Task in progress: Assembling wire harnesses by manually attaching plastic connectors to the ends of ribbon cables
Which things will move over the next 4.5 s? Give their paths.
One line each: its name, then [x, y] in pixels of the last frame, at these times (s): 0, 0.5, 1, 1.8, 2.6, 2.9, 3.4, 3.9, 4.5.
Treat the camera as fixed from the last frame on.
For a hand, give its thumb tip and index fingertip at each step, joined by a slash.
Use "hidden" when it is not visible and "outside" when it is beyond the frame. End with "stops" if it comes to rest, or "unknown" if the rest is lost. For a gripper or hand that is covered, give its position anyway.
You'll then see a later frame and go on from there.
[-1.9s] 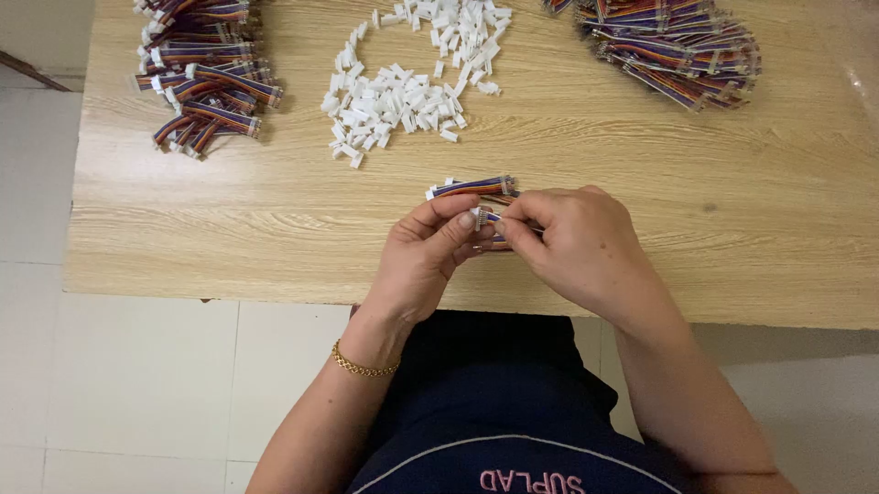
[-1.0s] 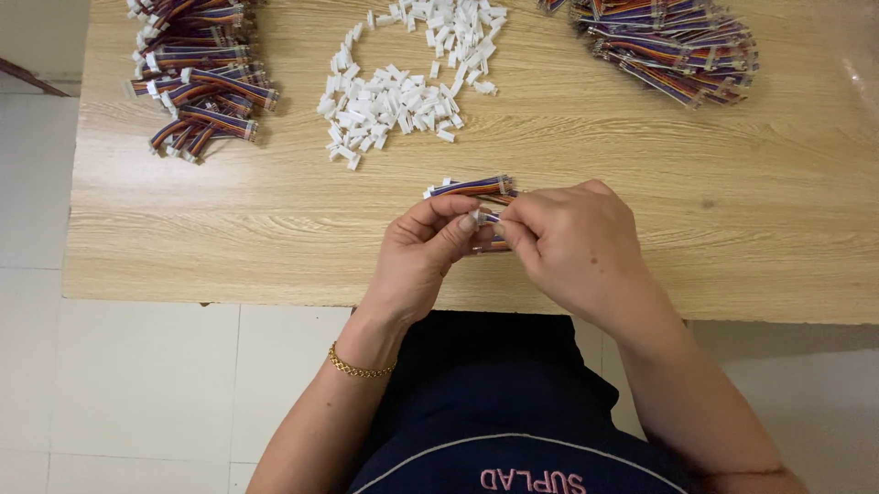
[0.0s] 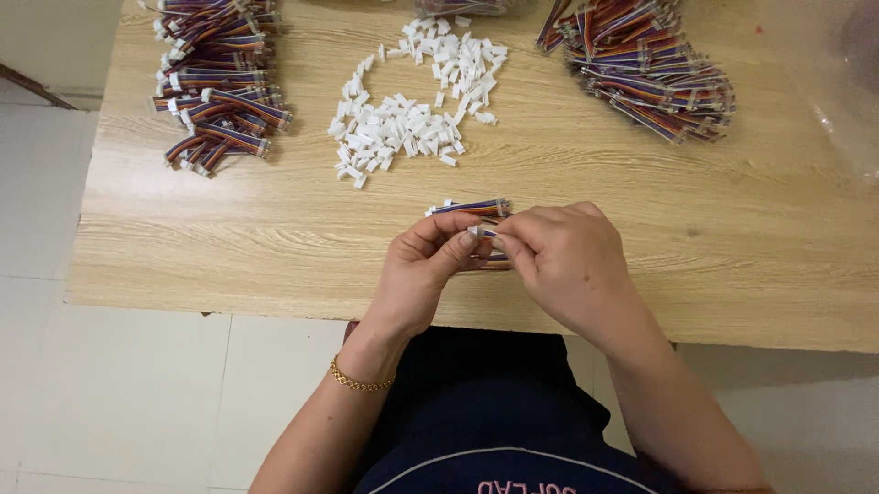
ribbon cable with white connector: [489, 233] [486, 238] [457, 233] [478, 229] [480, 223] [479, 225] [481, 234] [506, 201] [513, 200]
left hand: [474, 234]/[477, 221] [471, 235]/[477, 223] [444, 235]/[448, 221] [466, 230]/[471, 219] [469, 229]/[472, 216] [470, 229]/[473, 217] [478, 235]/[478, 224] [439, 187]/[456, 185] [455, 212]/[463, 209]
right hand: [500, 239]/[502, 242] [495, 247]/[500, 249] [471, 236]/[467, 234] [485, 238]/[492, 243] [490, 226]/[496, 231] [488, 228]/[496, 234] [492, 233]/[498, 243] [519, 217]/[515, 231] [522, 209]/[525, 221]

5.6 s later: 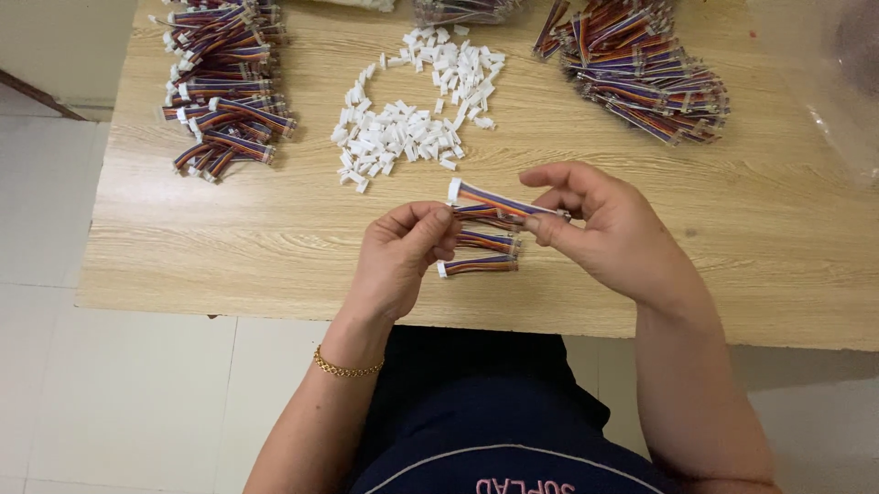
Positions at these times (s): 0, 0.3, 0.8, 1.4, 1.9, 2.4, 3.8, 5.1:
ribbon cable with white connector: [505, 204] [504, 196] [491, 205] [504, 200] [491, 203] [484, 211] [483, 223] [480, 225]
left hand: [447, 211]/[450, 211] [441, 209]/[448, 202] [490, 221]/[491, 230] [449, 213]/[452, 219] [448, 215]/[450, 219] [477, 225]/[476, 227] [456, 222]/[460, 210] [453, 230]/[463, 215]
right hand: [533, 229]/[526, 179] [530, 217]/[536, 165] [517, 224]/[519, 177] [531, 223]/[541, 168] [518, 216]/[519, 175] [487, 228]/[489, 233] [484, 251]/[485, 255] [485, 235]/[495, 252]

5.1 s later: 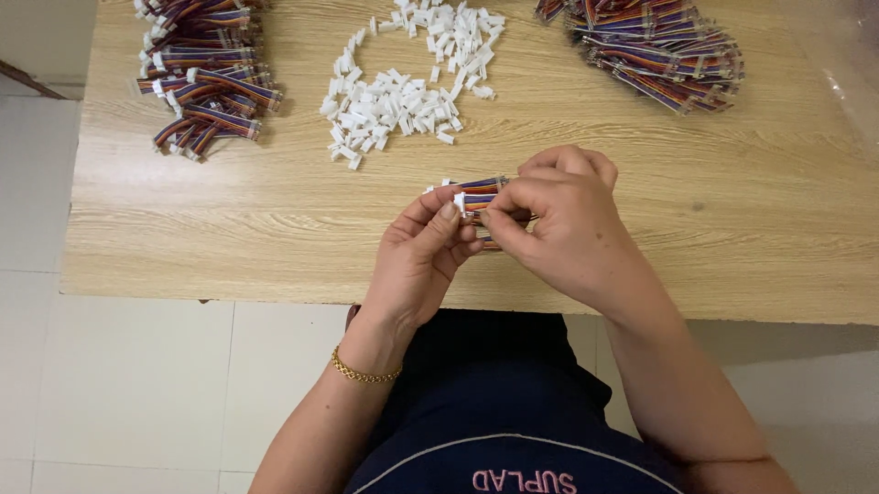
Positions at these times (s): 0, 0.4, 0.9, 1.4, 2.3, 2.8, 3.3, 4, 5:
ribbon cable with white connector: [481, 202] [480, 200] [484, 202] [490, 199] [502, 192] [491, 193] [480, 205] [476, 224] [491, 200]
left hand: [452, 207]/[462, 191] [453, 208]/[460, 194] [459, 207]/[462, 191] [467, 206]/[467, 188] [477, 202]/[477, 185] [467, 206]/[464, 186] [454, 218]/[452, 199] [453, 233]/[448, 204] [470, 208]/[467, 186]
right hand: [487, 213]/[497, 230] [489, 212]/[495, 224] [492, 211]/[501, 227] [501, 209]/[512, 223] [513, 200]/[525, 218] [502, 204]/[514, 223] [495, 219]/[502, 230] [488, 241]/[494, 251] [507, 211]/[510, 224]

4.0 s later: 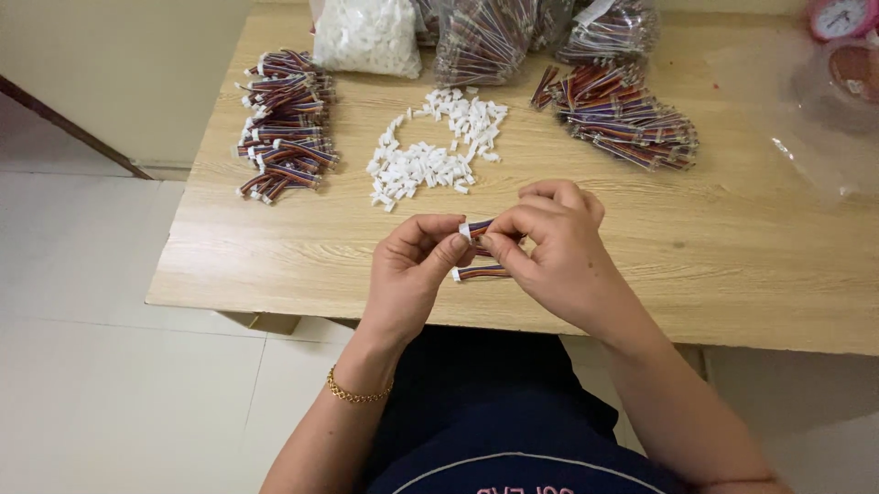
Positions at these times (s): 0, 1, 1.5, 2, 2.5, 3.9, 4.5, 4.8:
ribbon cable with white connector: [481, 228] [492, 221] [499, 208] [487, 230] [495, 229] hidden hidden [511, 223]
multicolored ribbon cable: hidden hidden hidden hidden [623, 153] [571, 130] [529, 166] [528, 171]
left hand: [464, 238]/[461, 219] [478, 227]/[476, 213] [490, 210]/[486, 198] [456, 225]/[457, 217] [461, 223]/[465, 214] [571, 156]/[566, 122] [520, 182]/[529, 181] [526, 185]/[531, 188]
right hand: [489, 237]/[493, 244] [505, 224]/[508, 233] [507, 206]/[511, 214] [629, 165]/[637, 157] [641, 166]/[651, 165] [584, 117]/[595, 79] [539, 138]/[540, 132] [536, 142]/[535, 139]

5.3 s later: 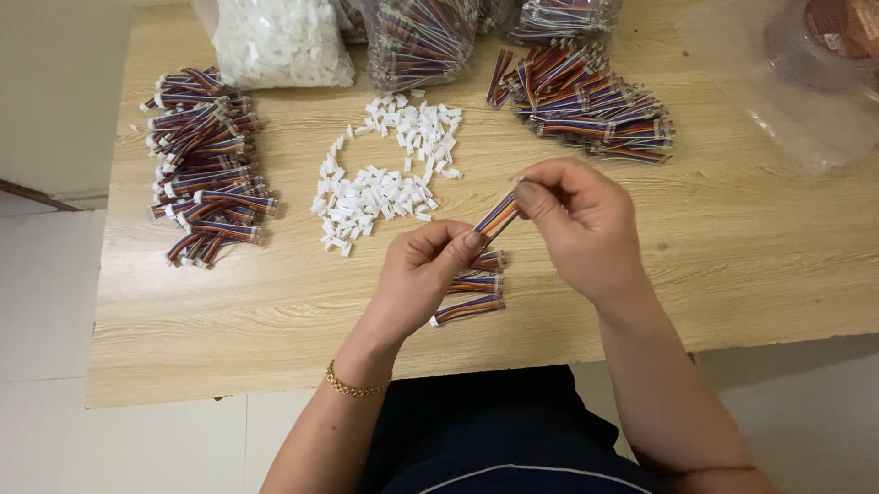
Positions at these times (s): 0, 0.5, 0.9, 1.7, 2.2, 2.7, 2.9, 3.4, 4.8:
multicolored ribbon cable: [496, 220] [491, 245] [477, 251] [476, 237] [475, 250] [466, 256] [468, 262] [476, 243] [467, 274]
left hand: [482, 236]/[489, 243] [474, 252]/[482, 259] [466, 256]/[471, 262] [472, 241]/[475, 238] [465, 247]/[468, 245] [424, 245]/[429, 236] [420, 225]/[423, 215] [424, 221]/[421, 220] [446, 268]/[456, 263]
right hand: [518, 186]/[516, 184] [498, 225]/[494, 215] [486, 245]/[491, 247] [481, 239]/[479, 245] [475, 252]/[473, 258] [475, 263]/[474, 266] [471, 263]/[472, 266] [474, 245]/[476, 252] [469, 279]/[473, 289]

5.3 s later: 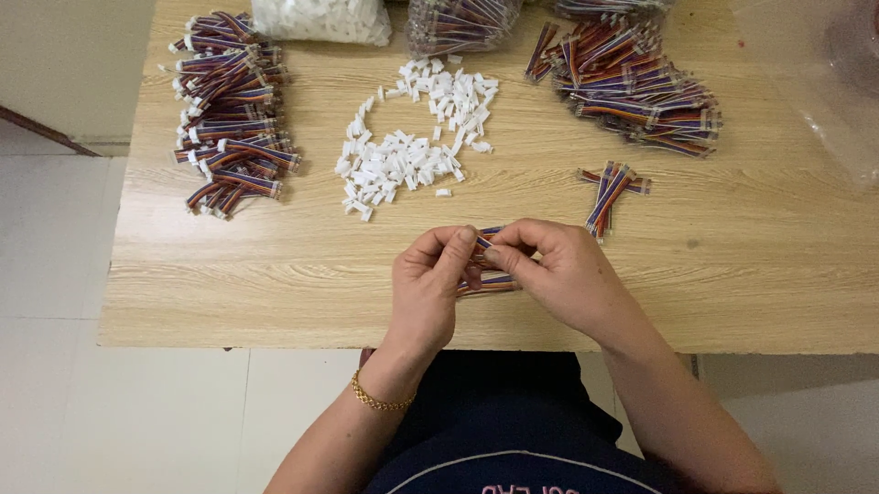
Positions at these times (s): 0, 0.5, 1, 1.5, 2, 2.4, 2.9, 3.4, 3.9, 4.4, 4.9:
small white plastic connector: hidden [463, 254] [465, 244] [456, 239] [456, 237] [458, 237] [464, 249] stops
left hand: [468, 232]/[476, 239] [452, 225]/[478, 236] [456, 231]/[475, 223] [454, 243]/[458, 220] [451, 246]/[449, 230] [449, 245]/[454, 233] [455, 251]/[457, 235] [458, 252]/[465, 237] stops
right hand: [491, 247]/[489, 252] [497, 247]/[494, 253] [498, 245]/[498, 255] [498, 249]/[501, 259] [489, 250]/[494, 260] [491, 252]/[494, 261] [498, 259]/[503, 270] [493, 260]/[498, 271] stops

